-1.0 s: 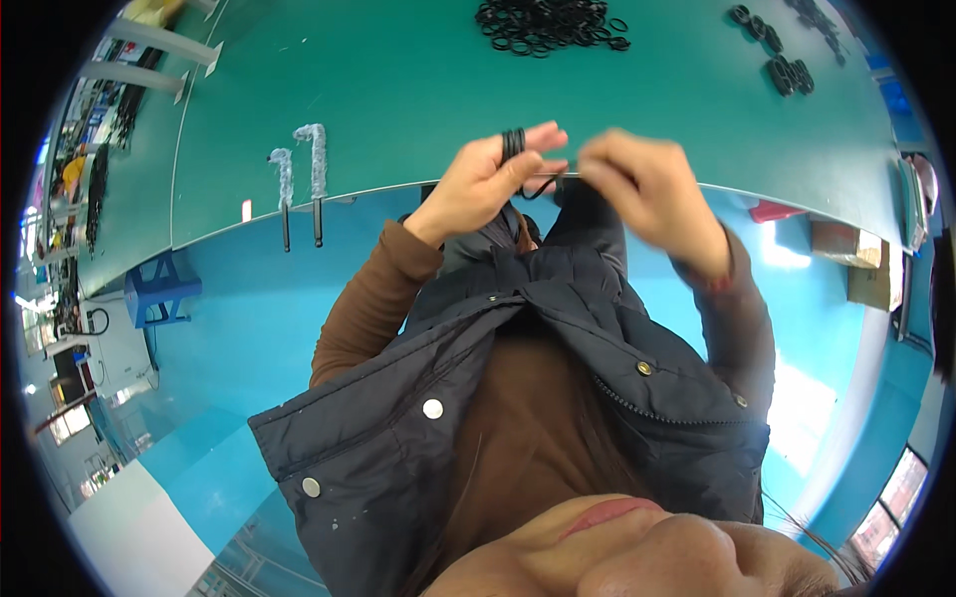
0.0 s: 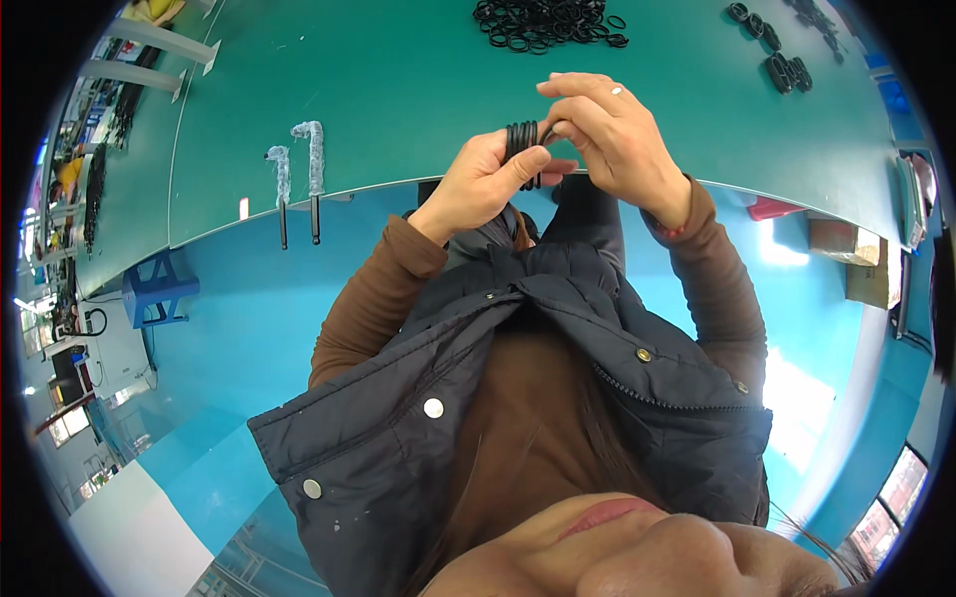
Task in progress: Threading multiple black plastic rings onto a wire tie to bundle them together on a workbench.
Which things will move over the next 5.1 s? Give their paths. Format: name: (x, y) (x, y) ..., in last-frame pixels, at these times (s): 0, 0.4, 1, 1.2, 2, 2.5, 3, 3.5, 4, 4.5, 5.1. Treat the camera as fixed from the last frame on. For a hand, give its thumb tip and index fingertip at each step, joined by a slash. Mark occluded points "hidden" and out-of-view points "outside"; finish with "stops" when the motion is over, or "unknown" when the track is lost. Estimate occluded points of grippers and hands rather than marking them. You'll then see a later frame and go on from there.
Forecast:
coiled black cable: (523, 146) (526, 145) (528, 145) (557, 135) (548, 138) (551, 140) (545, 133) (532, 95) (535, 67) (536, 98) (568, 140)
black elastic ring: (615, 21) (615, 21) (615, 21) (615, 21) (615, 21) (615, 21) (615, 21) (623, 16) (563, 84) (577, 82) (570, 134)
left hand: (540, 150)/(559, 127) (543, 153)/(565, 158) (549, 182)/(563, 164) (534, 155)/(541, 130) (552, 164)/(563, 156) (555, 165)/(562, 159) (552, 156)/(557, 161) (544, 109)/(548, 119) (553, 79)/(552, 81) (548, 110)/(549, 123) (578, 156)/(568, 168)
right hand: (568, 123)/(558, 118) (559, 121)/(511, 127) (516, 154)/(515, 155) (539, 124)/(531, 133) (554, 141)/(535, 104) (541, 142)/(523, 104) (549, 119)/(528, 92) (616, 26)/(624, 25) (566, 91)/(566, 92) (589, 106)/(562, 65) (575, 159)/(556, 115)

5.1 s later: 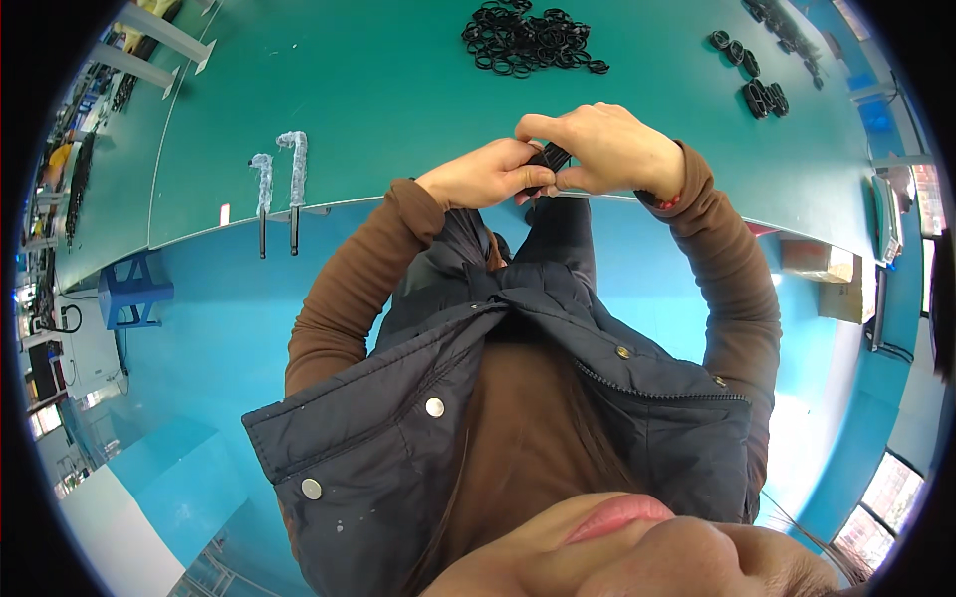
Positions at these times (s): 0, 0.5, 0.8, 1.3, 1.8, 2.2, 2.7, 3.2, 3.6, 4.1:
coiled black cable: (547, 163) (481, 102) (535, 127) (542, 132) (530, 126) (538, 132) (552, 132) (552, 135) (548, 133) (566, 121)
black elastic ring: (550, 157) (480, 96) (535, 121) (541, 126) (531, 121) (539, 128) hidden hidden hidden hidden
left hand: (556, 178)/(545, 190) (480, 101)/(497, 124) (535, 128)/(553, 140) (523, 138)/(549, 145) (539, 142)/(551, 144) (548, 150)/(551, 150) (560, 156)/(553, 157) (561, 161)/(557, 164) (555, 158)/(559, 169) (554, 146)/(562, 143)
right hand: (552, 182)/(537, 138) (590, 130)/(561, 126) (538, 111)/(522, 109) (545, 109)/(523, 106) (548, 137)/(531, 120) (547, 135)/(534, 131) (541, 133)/(524, 118) (541, 137)/(517, 134) (557, 123)/(519, 132) (580, 109)/(545, 117)

